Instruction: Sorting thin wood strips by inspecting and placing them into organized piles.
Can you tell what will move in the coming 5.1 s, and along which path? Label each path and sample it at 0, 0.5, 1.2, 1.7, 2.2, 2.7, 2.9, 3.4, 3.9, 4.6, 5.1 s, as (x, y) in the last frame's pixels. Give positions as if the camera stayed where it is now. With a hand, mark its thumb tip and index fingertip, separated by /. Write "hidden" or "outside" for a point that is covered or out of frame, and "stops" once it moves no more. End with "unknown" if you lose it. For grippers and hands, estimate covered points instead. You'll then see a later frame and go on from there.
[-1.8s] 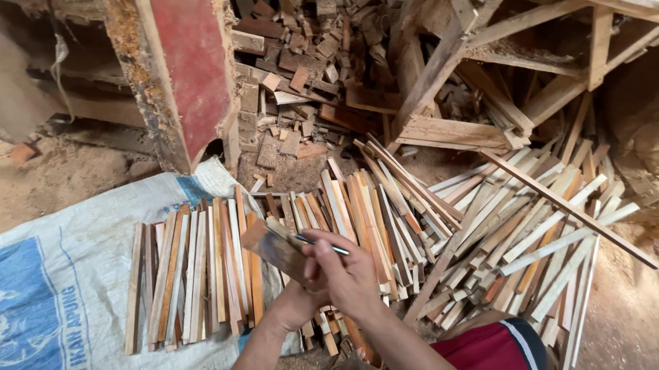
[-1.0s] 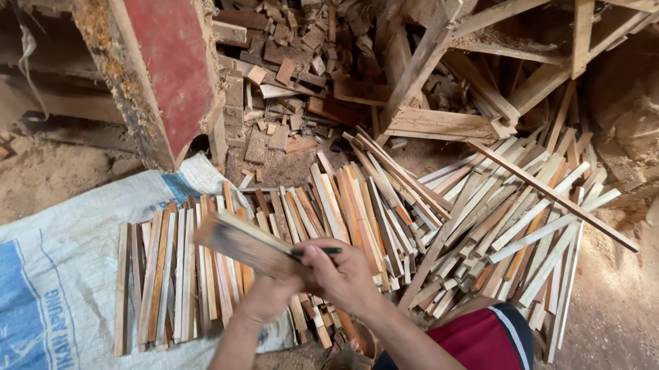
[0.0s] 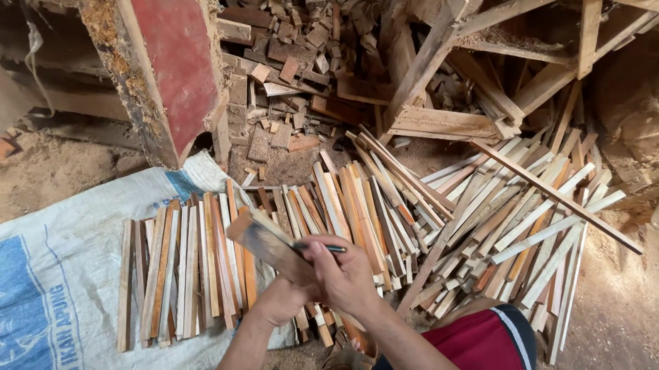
flat wooden template board with end stop: (286, 261) (283, 254) (166, 267) (182, 273) (295, 229) (310, 235) (311, 235) (318, 226) (310, 236) (273, 237) (267, 240)
dark green pencil: (321, 247) (343, 270) (252, 276) hidden hidden hidden hidden hidden hidden (335, 249) (335, 249)
olive-tan wood strip: (280, 234) (296, 248) (228, 264) (199, 270) (169, 277) stops
pale cream wood strip: hidden hidden hidden hidden (280, 252) (274, 255) (275, 251) (268, 224) (285, 225) (275, 226) (270, 224)
left hand: (327, 289)/(335, 268) (306, 275)/(307, 239) (179, 261)/(171, 257) (179, 263)/(179, 262) (278, 250)/(278, 251) (288, 276)/(279, 276) (285, 276)/(277, 274) (265, 232)/(267, 225) (284, 236)/(290, 229) (307, 260)/(309, 237) (302, 259)/(304, 234)
right hand: (313, 251)/(299, 245) (336, 277)/(330, 264) (241, 283)/(242, 284) (220, 276)/(221, 276) (309, 276)/(319, 244) (323, 278)/(335, 253) (323, 279)/(333, 253) (325, 272)/(339, 249) (319, 272)/(321, 254) (320, 281)/(321, 254) (319, 283)/(322, 254)

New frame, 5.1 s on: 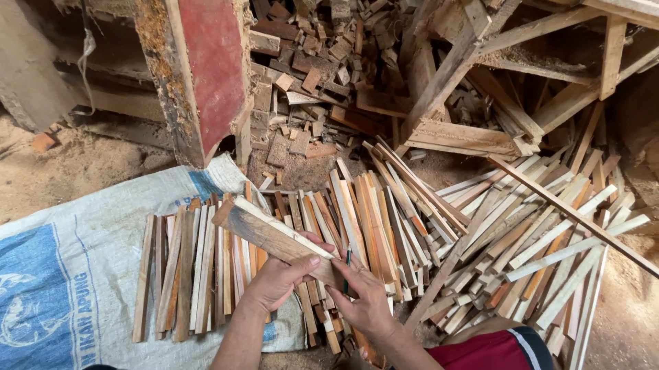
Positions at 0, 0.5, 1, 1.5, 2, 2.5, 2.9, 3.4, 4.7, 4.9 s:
flat wooden template board with end stop: (282, 245) (288, 247) (324, 271) (323, 270) (288, 248) (289, 249) (307, 262) (271, 244) (301, 261) (266, 265)
dark green pencil: (348, 257) (355, 259) (352, 236) (354, 247) (363, 268) (367, 268) (332, 240) (386, 272) (362, 273) (339, 267)
pale cream wood strip: (285, 229) (294, 235) (327, 252) (324, 246) (292, 233) (294, 235) (303, 234) (280, 233) (323, 228) (314, 246)
left hand: (315, 265)/(318, 240) (319, 271)/(324, 244) (342, 297)/(349, 288) (344, 293)/(350, 277) (323, 265)/(324, 238) (322, 265)/(322, 239) (357, 301)/(354, 287) (304, 259)/(303, 231) (313, 262)/(306, 241) (276, 248)/(273, 244)
right hand: (330, 290)/(335, 262) (337, 275)/(340, 250) (346, 243)/(339, 243) (335, 259)/(336, 246) (341, 291)/(348, 260) (338, 296)/(349, 260) (329, 243)/(313, 229) (381, 272)/(376, 278) (347, 270)/(342, 268) (323, 267)/(321, 261)

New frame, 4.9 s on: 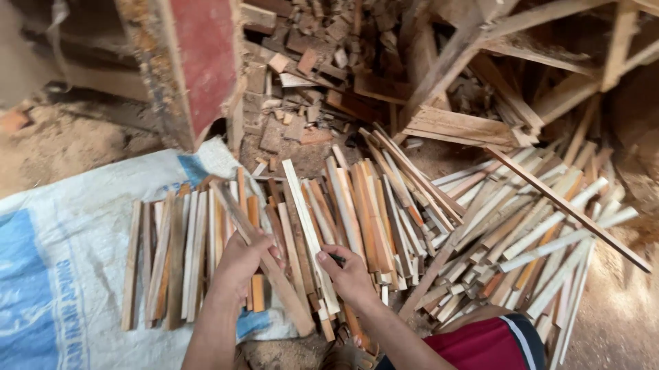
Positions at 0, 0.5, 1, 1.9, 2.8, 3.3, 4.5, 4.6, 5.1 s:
flat wooden template board with end stop: (262, 255) (165, 268) (230, 245) (327, 226) (336, 204) (305, 208) (292, 236) (296, 235) (243, 227)
dark green pencil: (336, 258) (236, 273) (278, 268) (351, 258) (360, 249) (351, 234) (350, 240) (338, 228) (369, 263)
pale cream wood strip: (311, 236) (217, 258) hidden hidden hidden hidden hidden hidden hidden
light brown wood strip: hidden hidden (292, 245) (294, 241) (265, 213) (272, 212) (296, 217) (303, 215) (258, 215)
left hand: (272, 238)/(269, 234) (175, 257)/(169, 254) (232, 230)/(232, 231) (298, 264)/(291, 260) (293, 231)/(283, 215) (309, 246)/(308, 227) (334, 255)/(335, 240) (342, 277)/(338, 255) (283, 245)/(284, 217)
right hand: (320, 258)/(318, 252) (218, 276)/(229, 271) (235, 300)/(247, 270) (331, 265)/(344, 248) (336, 261)/(351, 237) (330, 268)/(342, 233) (346, 245)/(337, 224) (336, 230)/(322, 214) (360, 263)/(351, 265)

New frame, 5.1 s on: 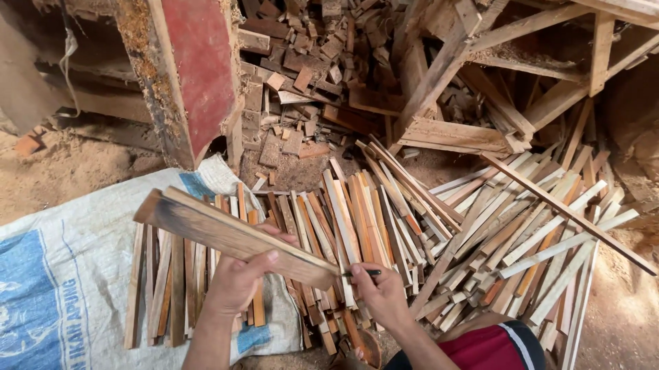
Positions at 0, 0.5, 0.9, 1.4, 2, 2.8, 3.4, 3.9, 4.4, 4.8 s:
flat wooden template board with end stop: (237, 242) (298, 255) (266, 249) (266, 252) (182, 275) (311, 229) (328, 234) (334, 230) (333, 219) (274, 249)
dark green pencil: (362, 272) (320, 233) (356, 277) (324, 278) (242, 281) hidden hidden hidden hidden (335, 257)
light brown wood strip: (251, 229) (294, 224) (272, 234) (289, 250) (217, 261) (193, 269) stops
whitish wood strip: hidden hidden hidden hidden hidden hidden (303, 260) (297, 228) (261, 239) (278, 239)
left hand: (276, 258)/(277, 230) (341, 297)/(336, 292) (299, 268)/(303, 242) (277, 258)/(276, 244) (185, 269)/(183, 269) (298, 250)/(298, 247) (302, 300)/(301, 291) (317, 278)/(317, 266) (283, 254)/(286, 236) (315, 277)/(312, 254)
right hand: (354, 273)/(345, 275) (315, 235)/(302, 224) (351, 277)/(342, 275) (309, 280)/(305, 279) (230, 282)/(229, 287) (315, 268)/(327, 247) (335, 278)/(348, 260) (337, 274)/(350, 260) (332, 273)/(352, 249) (322, 296)/(324, 262)

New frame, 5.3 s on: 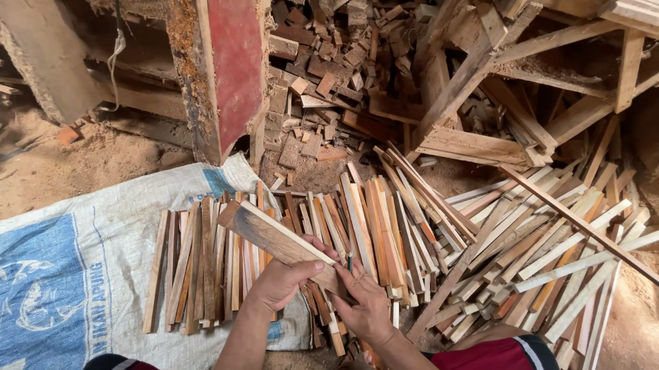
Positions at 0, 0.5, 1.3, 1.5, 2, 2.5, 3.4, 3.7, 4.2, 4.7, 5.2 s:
flat wooden template board with end stop: (284, 247) (309, 258) (271, 247) (308, 260) (289, 251) (314, 266) (200, 266) (219, 258) (328, 228) (351, 232) (357, 217)
dark green pencil: (350, 263) (358, 253) (384, 268) (360, 260) (376, 286) (370, 294) hidden hidden hidden hidden hidden
whitish wood strip: (289, 233) (313, 240) (280, 236) (315, 242) (293, 237) (332, 258) (234, 256) (230, 258) (222, 261) stops
yellowish wood strip: hidden hidden hidden hidden hidden hidden hidden hidden hidden (317, 243) (306, 202)
left hand: (319, 269)/(322, 248) (349, 293)/(352, 271) (309, 267)/(313, 245) (354, 297)/(355, 277) (319, 271)/(328, 250) (325, 269)/(322, 255) (204, 251)/(197, 243) (223, 248)/(224, 241) (318, 254)/(316, 246) (320, 288)/(325, 289) (347, 272)/(340, 252)
right hand: (332, 295)/(337, 266) (359, 255)/(343, 239) (382, 265)/(368, 259) (354, 262)/(340, 249) (371, 283)/(358, 281) (352, 295)/(348, 289) (244, 269)/(242, 276) (251, 277)/(257, 273) (337, 277)/(350, 253) (355, 280)/(368, 260) (354, 271)/(370, 252)

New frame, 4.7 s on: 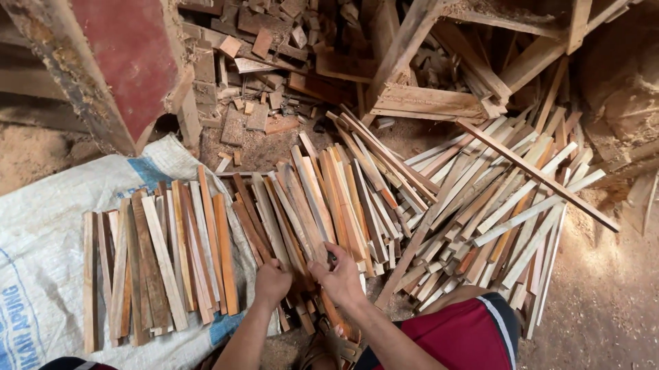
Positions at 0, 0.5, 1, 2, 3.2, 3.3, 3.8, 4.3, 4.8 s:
flat wooden template board with end stop: (305, 218) (308, 202) (304, 202) (297, 202) (265, 215) (251, 224) (241, 232) (237, 235) (273, 243)
dark green pencil: hidden hidden (332, 255) (333, 253) (320, 240) (317, 243) (315, 247) (312, 247) (292, 227)
yellowish wood strip: (273, 232) (249, 193) (236, 219) (242, 225) (237, 216) (238, 216) (243, 216) (241, 217) (268, 211)
left hand: (282, 278)/(286, 278) (302, 263)/(294, 242) (267, 254)/(262, 224) (269, 244)/(265, 233) (284, 262)/(284, 233) (287, 264)/(289, 231) (284, 260)/(283, 231) (277, 256)/(274, 227) (323, 290)/(318, 287)
right hand: (313, 269)/(327, 244) (310, 260)/(327, 237) (307, 267)/(325, 236) (311, 265)/(325, 237) (303, 275)/(314, 242) (296, 274)/(305, 247) (297, 285)/(302, 254) (291, 285)/(297, 253) (293, 227)/(274, 219)

